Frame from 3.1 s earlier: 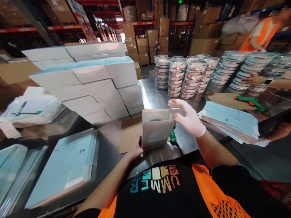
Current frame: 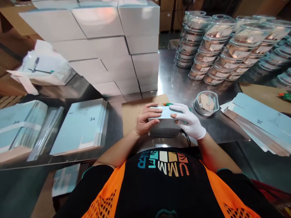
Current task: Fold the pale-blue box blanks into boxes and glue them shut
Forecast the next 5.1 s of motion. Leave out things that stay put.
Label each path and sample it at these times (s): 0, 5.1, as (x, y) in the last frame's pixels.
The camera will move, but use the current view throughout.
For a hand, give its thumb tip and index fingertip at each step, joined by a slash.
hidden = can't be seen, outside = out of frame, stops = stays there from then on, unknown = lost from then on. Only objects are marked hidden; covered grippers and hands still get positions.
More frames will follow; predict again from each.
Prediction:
green hot glue gun: (168, 105) (208, 100)
pale-blue and white box: (164, 120) outside
left hand: (159, 120)/(160, 116) (143, 105)/(135, 94)
right hand: (174, 120)/(170, 117) (197, 115)/(201, 106)

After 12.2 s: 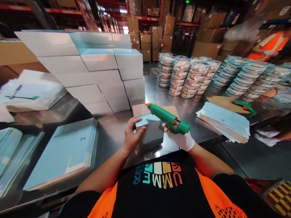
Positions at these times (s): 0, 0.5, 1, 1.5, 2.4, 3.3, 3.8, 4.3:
green hot glue gun: (168, 119) (167, 117) (174, 122) (173, 120) (173, 120) (171, 119) (172, 121) (169, 122)
pale-blue and white box: (149, 128) (150, 127) (151, 129) (151, 132) (153, 131) (98, 29) hidden hidden
left hand: (145, 126)/(141, 120) (147, 125)/(143, 120) (140, 122)/(138, 119) (145, 130)/(140, 125) (148, 132)/(148, 125) (90, 43)/(102, 53) unknown
right hand: (166, 129)/(163, 126) (168, 125)/(169, 123) (178, 115)/(176, 120) unknown

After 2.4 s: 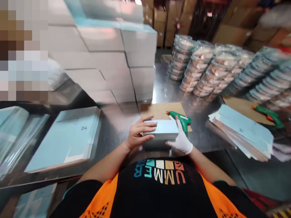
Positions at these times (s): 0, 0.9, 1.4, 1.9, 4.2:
green hot glue gun: (182, 119) (180, 118) (181, 120) (176, 121) (179, 127)
pale-blue and white box: (160, 133) outside hidden hidden hidden
left hand: (154, 135)/(155, 128) (90, 9)/(107, 27) unknown
right hand: (164, 141)/(167, 120) (180, 127)/(184, 117) (183, 127)/(186, 121) (177, 133)/(183, 122) (230, 64)/(229, 62)

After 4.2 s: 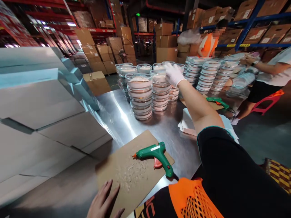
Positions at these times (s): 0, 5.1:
green hot glue gun: (155, 154) (123, 182)
stack of lidded glass containers: (172, 84) (163, 111)
right hand: (167, 76)/(165, 75) (123, 207)/(122, 206)

